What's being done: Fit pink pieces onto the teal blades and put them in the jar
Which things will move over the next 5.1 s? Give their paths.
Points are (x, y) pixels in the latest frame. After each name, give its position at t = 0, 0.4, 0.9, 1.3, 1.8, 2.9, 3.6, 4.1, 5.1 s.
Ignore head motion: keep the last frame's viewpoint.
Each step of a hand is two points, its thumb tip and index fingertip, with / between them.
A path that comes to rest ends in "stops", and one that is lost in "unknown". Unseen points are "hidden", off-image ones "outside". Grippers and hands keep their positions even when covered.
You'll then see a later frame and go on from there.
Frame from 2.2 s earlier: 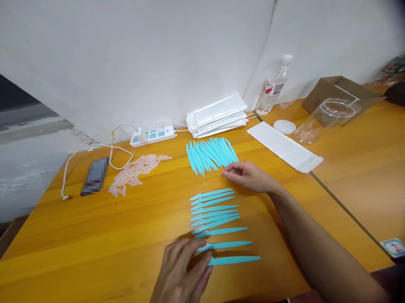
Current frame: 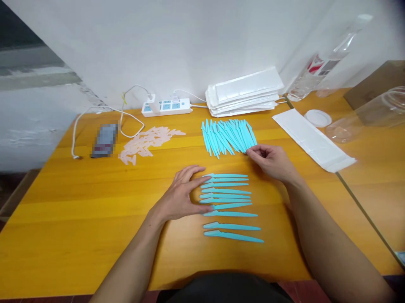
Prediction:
white padded envelope: (313, 140) (313, 140) (306, 135) (301, 132) (318, 168) (309, 176) (290, 172) (299, 172) (290, 174)
teal blade with cap: (227, 176) (227, 176) (227, 176) (227, 176) (227, 176) (235, 176) (232, 154) hidden hidden
teal blade with cap: (227, 180) (227, 180) (227, 180) (227, 180) (227, 180) (227, 180) (227, 180) (233, 178) (238, 160)
left hand: (210, 209)/(214, 179) (213, 224)/(217, 176) (166, 166)/(150, 144) (170, 165)/(156, 145) (226, 193)/(224, 171) (233, 172)/(233, 177) (225, 150)/(223, 146) (239, 178)/(239, 177) (228, 156)/(227, 151)
right hand: (247, 151)/(248, 157) (254, 147)/(254, 152) unknown

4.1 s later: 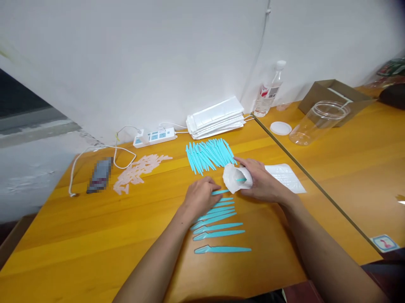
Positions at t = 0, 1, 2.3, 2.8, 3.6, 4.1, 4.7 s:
white padded envelope: (266, 178) (259, 181) (255, 178) (261, 178) (254, 180) (259, 181) (258, 180)
teal blade with cap: (217, 193) (213, 176) hidden hidden hidden hidden hidden
teal blade with cap: (218, 210) (218, 210) (218, 210) (218, 210) (218, 210) (211, 195) hidden
left hand: (221, 192)/(221, 191) (201, 175)/(202, 170) (228, 187)/(232, 185) (213, 200)/(218, 199) (222, 194)/(226, 188) (206, 199)/(207, 196) (225, 193)/(229, 191)
right hand: (240, 188)/(233, 161) (231, 191)/(225, 163) (229, 192)/(225, 163) (237, 191)/(230, 159) (231, 193)/(225, 163) (233, 194)/(224, 167) (227, 194)/(222, 166)

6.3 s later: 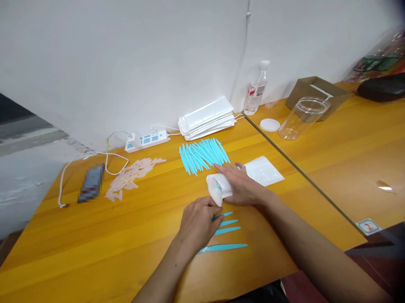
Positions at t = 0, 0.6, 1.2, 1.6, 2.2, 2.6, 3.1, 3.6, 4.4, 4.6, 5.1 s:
white padded envelope: (249, 175) (244, 177) (245, 177) (246, 177) (245, 177) (243, 177) (239, 182) (222, 173) (201, 114) stops
teal blade with cap: (221, 215) (204, 186) hidden hidden hidden hidden hidden hidden hidden hidden hidden
teal blade with cap: (226, 223) (226, 223) (228, 221) (185, 189) hidden hidden hidden hidden hidden hidden hidden
teal blade with cap: (223, 231) (223, 231) (223, 231) (223, 231) (229, 227) (177, 194) hidden hidden hidden hidden hidden
left hand: (219, 215)/(222, 214) (192, 189)/(192, 183) (223, 223)/(226, 226) (177, 192)/(170, 184) (221, 228)/(222, 230) (174, 196)/(163, 180) (200, 196)/(193, 185) (211, 159)/(211, 160) (150, 200)/(154, 196) (129, 209)/(130, 207) (130, 197)/(131, 191)
right hand: (224, 196)/(214, 167) (220, 196)/(213, 166) (224, 197)/(211, 167) (219, 198)/(212, 166) (222, 198)/(210, 168) (220, 198)/(210, 167) (217, 207)/(211, 167) (225, 201)/(242, 149) (196, 126)/(198, 116) (197, 135)/(197, 123) (209, 179)/(209, 178)

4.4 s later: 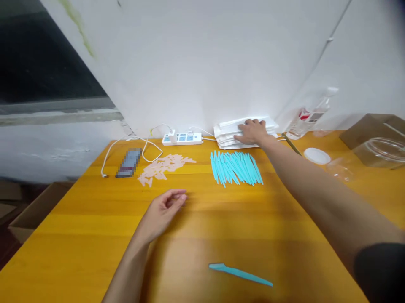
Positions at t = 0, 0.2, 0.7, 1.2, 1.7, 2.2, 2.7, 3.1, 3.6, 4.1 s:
teal blade: hidden hidden hidden hidden (218, 190) (215, 191) (215, 197) (218, 200) stops
teal blade: hidden hidden hidden hidden hidden hidden hidden hidden (231, 166) (229, 183)
pink blade cap: hidden hidden hidden hidden (188, 187) (197, 193) (203, 199) (207, 202) stops
left hand: (185, 196)/(185, 192) (160, 196)/(158, 194) (160, 185)/(160, 179) (162, 186)/(164, 184) (188, 190)/(189, 187) (195, 192)/(196, 192) (207, 200)/(210, 196) (211, 206)/(214, 199) (187, 191)/(189, 185) (158, 182)/(163, 174)
right hand: (236, 136)/(239, 126) (237, 145)/(239, 134) (241, 193)/(239, 192) (231, 171)/(231, 171) (226, 194)/(224, 195) (227, 200)/(220, 203) (225, 203)/(220, 207) (231, 203)/(227, 206) (235, 170)/(235, 170) (230, 186)/(232, 187)

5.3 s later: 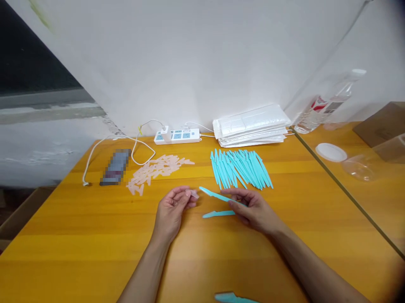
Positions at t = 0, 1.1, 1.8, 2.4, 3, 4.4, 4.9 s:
teal blade: (218, 196) (218, 200) (223, 201) (223, 204) (225, 212) (227, 215) (227, 215)
teal blade: hidden hidden hidden hidden hidden (233, 199) (233, 208)
pink blade cap: (194, 194) (204, 197) (200, 200) (204, 203) (210, 214) stops
left hand: (190, 193)/(188, 189) (199, 199)/(197, 196) (194, 203)/(196, 206) (201, 207)/(201, 212) (202, 211)/(198, 216) (143, 196)/(147, 192) (199, 213)/(204, 209)
right hand: (228, 202)/(221, 198) (226, 201)/(221, 210) (233, 201)/(232, 212) (232, 204)/(232, 216) (238, 205)/(237, 208) (239, 200)/(240, 207) (237, 207)/(238, 214)

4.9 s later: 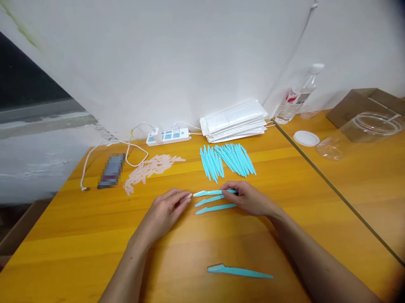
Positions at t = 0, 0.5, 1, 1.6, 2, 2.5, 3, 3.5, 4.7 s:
teal blade: (213, 199) (213, 199) (220, 208) stops
teal blade: hidden hidden hidden hidden (228, 157) (220, 185) (218, 194) (216, 206) (221, 218)
pink blade cap: (200, 203) (200, 203) (202, 211) stops
pink blade cap: (190, 195) (197, 198) (203, 201) (200, 203) (200, 203) (200, 203) (200, 203) hidden hidden
pink blade cap: hidden hidden hidden hidden hidden (130, 191) (196, 196) (200, 209) (203, 221)
left hand: (189, 201)/(194, 198) (193, 202)/(199, 200) (206, 222)/(212, 213) (132, 195)/(135, 187) (131, 197)/(132, 192) (134, 198)/(134, 194) (196, 198)/(198, 197) (210, 214)/(213, 207) (133, 192)/(135, 190)
right hand: (222, 193)/(224, 199) (222, 196)/(224, 203) (230, 188)/(233, 196) (230, 164)/(232, 162) (235, 159)/(234, 162) (228, 188)/(230, 193) (227, 195)/(227, 201) (224, 205)/(227, 212) (233, 161)/(231, 164)

